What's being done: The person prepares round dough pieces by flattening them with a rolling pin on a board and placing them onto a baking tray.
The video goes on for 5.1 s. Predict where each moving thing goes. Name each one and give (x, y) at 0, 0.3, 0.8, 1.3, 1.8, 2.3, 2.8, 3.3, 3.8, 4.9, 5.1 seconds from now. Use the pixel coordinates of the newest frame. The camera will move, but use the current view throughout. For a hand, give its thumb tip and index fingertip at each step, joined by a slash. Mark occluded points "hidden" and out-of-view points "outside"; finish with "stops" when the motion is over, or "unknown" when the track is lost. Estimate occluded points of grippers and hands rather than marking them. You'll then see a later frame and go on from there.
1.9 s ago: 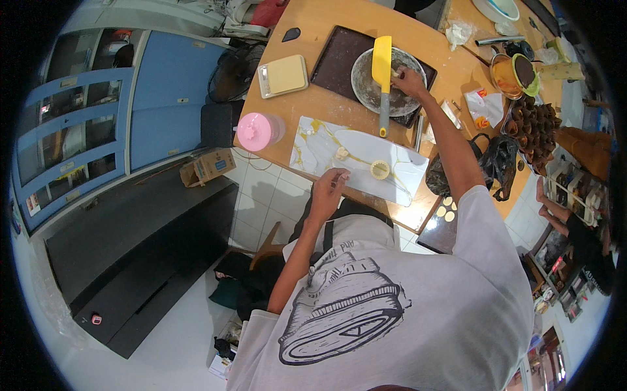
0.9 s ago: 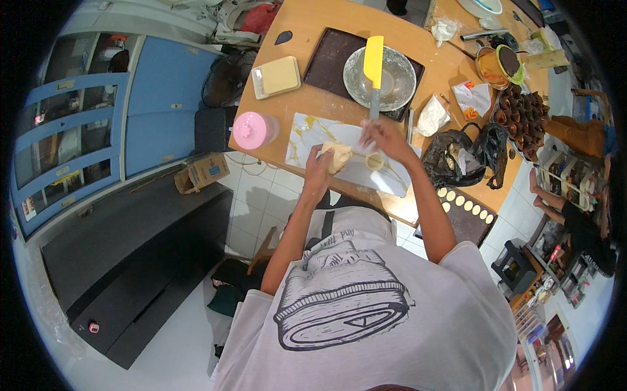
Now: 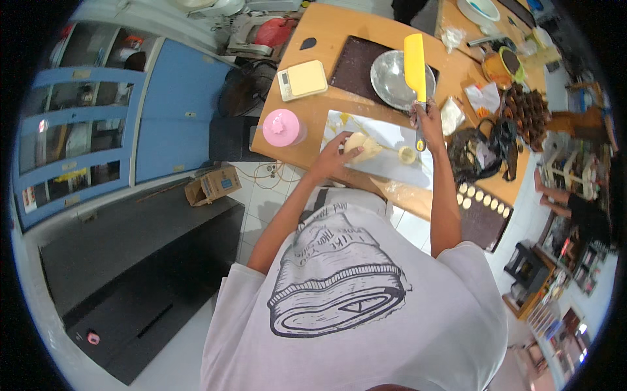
large lump of pale dough: (362, 148) (370, 157) (375, 145) (370, 144) (392, 158) (396, 165) (395, 155) (387, 139) (381, 167) (417, 168) (417, 167)
yellow knife with grey handle: (417, 82) (431, 152) (410, 177) (406, 171) (417, 175) (415, 179) (414, 175) (434, 174) (425, 160) (429, 177) (428, 175)
left hand: (361, 149)/(356, 138) (369, 158)/(367, 145) (377, 154)/(374, 136) (373, 152)/(372, 134) (386, 166)/(394, 152) (390, 169)/(401, 157) (393, 161)/(398, 148) (386, 135)/(378, 131) (380, 162)/(372, 155) (422, 176)/(418, 160) (421, 174)/(418, 160)
right hand: (416, 102)/(412, 103) (424, 168)/(415, 169) (404, 198)/(399, 200) (402, 195)/(408, 194) (411, 201)/(414, 201) (409, 204)/(414, 207) (409, 203)/(415, 202) (425, 201)/(428, 200) (425, 185)/(426, 185) (434, 201)/(440, 199) (434, 201)/(440, 200)

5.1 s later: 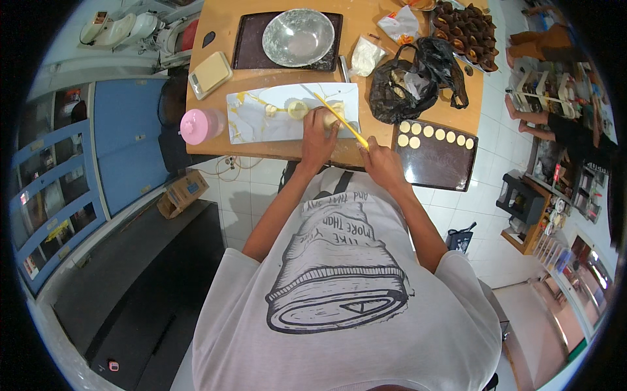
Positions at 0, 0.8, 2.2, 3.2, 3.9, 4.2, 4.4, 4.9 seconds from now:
yellow knife with grey handle: (345, 123) (354, 131) (339, 113) (349, 122) (347, 116) (347, 114) (349, 116) (366, 127)
right hand: (362, 148)/(371, 145) (373, 153)/(383, 150) (354, 136)/(364, 135) (370, 146)/(379, 144) (375, 140)/(379, 138) (372, 140)/(375, 139) (365, 136)/(374, 139) (379, 147)/(391, 147)

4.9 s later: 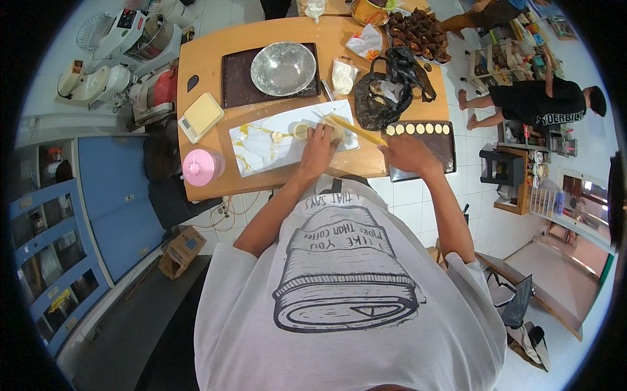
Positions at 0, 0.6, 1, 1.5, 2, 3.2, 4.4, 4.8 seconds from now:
yellow knife with grey handle: (364, 134) (360, 136) (357, 133) (350, 131) (357, 137) (353, 134) (348, 133) (345, 132)
right hand: (381, 147)/(390, 146) (379, 147)/(388, 145) (377, 147)/(384, 147) (368, 150)/(374, 147) (373, 154)/(378, 147) (363, 148)/(366, 139) (360, 153)/(361, 140) (359, 149)/(359, 136)

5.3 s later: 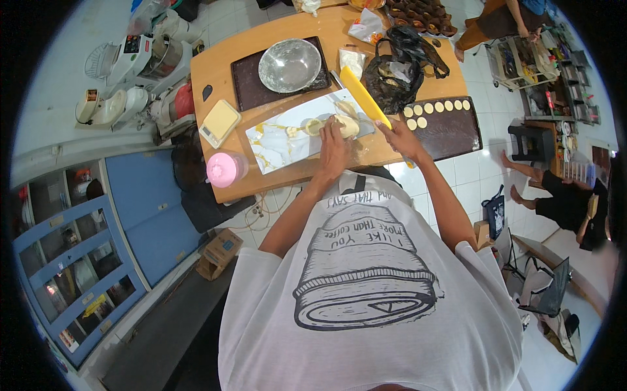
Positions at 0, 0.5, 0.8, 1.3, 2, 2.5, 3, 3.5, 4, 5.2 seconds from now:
large lump of pale dough: (347, 127) (349, 133) (342, 127) (320, 138) (335, 123) (324, 77) (293, 75) (285, 78) stops
yellow knife with grey handle: (370, 106) (383, 117) (380, 107) (369, 111) stops
small wedge of dough: (346, 109) (346, 109) (346, 109) (346, 109) (346, 109) (346, 109) (346, 109) (346, 108) (343, 108) (296, 136)
left hand: (350, 139)/(339, 121) (352, 141)/(343, 126) (347, 130)/(336, 124) (307, 132)/(319, 129) (328, 114)/(329, 110) (309, 115)/(309, 108) (300, 155)/(303, 153) (295, 144)/(288, 135) (294, 135)/(291, 127) (296, 146)/(304, 143)
right hand: (377, 124)/(378, 128) (387, 136)/(389, 140) (383, 125)/(386, 127) (372, 132)/(376, 121) (368, 112)/(365, 106) (328, 80)/(326, 71) (297, 76)/(298, 67) (343, 105)/(338, 95) (342, 120)/(344, 102) (302, 131)/(307, 138)

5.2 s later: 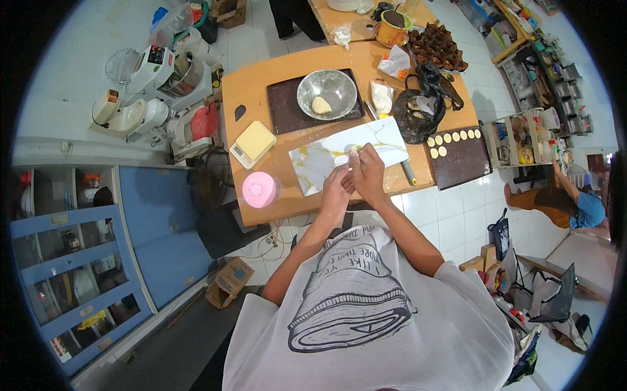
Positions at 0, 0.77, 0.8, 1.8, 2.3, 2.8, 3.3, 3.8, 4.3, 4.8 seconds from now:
small wedge of dough: (352, 156) (371, 153) (374, 153) (440, 151) (409, 137) (402, 136) (389, 147) (378, 157) (383, 165) (346, 165)
left hand: (345, 168)/(350, 166) (356, 142)/(365, 140) (359, 142)/(367, 140) (405, 145)/(419, 146) (376, 122)/(391, 124) (369, 130)/(384, 124) (379, 139)/(390, 135) (352, 143)/(365, 153) (375, 155)/(380, 156) (349, 158)/(343, 165)
right hand: (354, 153)/(357, 161) (377, 151)/(370, 145) (382, 150)/(374, 143) (438, 132)/(429, 149) (408, 142)/(400, 124) (401, 137)/(396, 126) (412, 115)/(411, 136) (412, 124)/(406, 122) (394, 164)/(390, 153) (386, 162)/(387, 147)

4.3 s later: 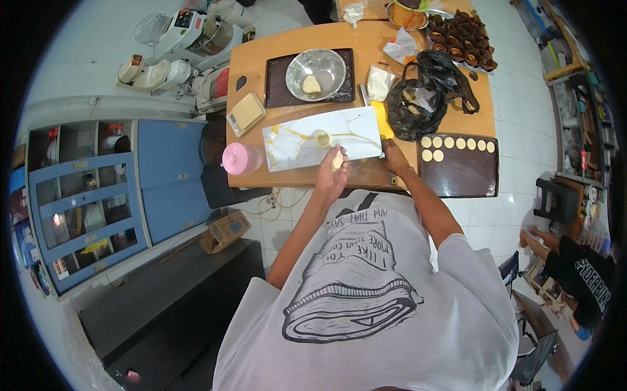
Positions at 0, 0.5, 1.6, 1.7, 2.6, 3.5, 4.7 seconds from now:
small wedge of dough: (338, 159) (309, 151) (336, 135) hidden hidden (322, 139) hidden
round pale yellow cutter: (322, 140) (321, 138) (353, 125) stops
steel rolling pin: (364, 96) (364, 96) (377, 113) (383, 108) (351, 123) (327, 153) (311, 149)
left hand: (338, 146)/(346, 148) (317, 144)/(313, 149) (342, 122)/(339, 130) (331, 126)/(332, 137) (271, 143)/(279, 154) (318, 132)/(319, 130) (333, 111)/(333, 109)
right hand: (384, 157)/(381, 144) (377, 152)/(382, 136) (385, 138)/(393, 144) (389, 136)/(394, 144) (361, 138)/(368, 150) (346, 178)/(356, 180) (333, 177)/(345, 180)

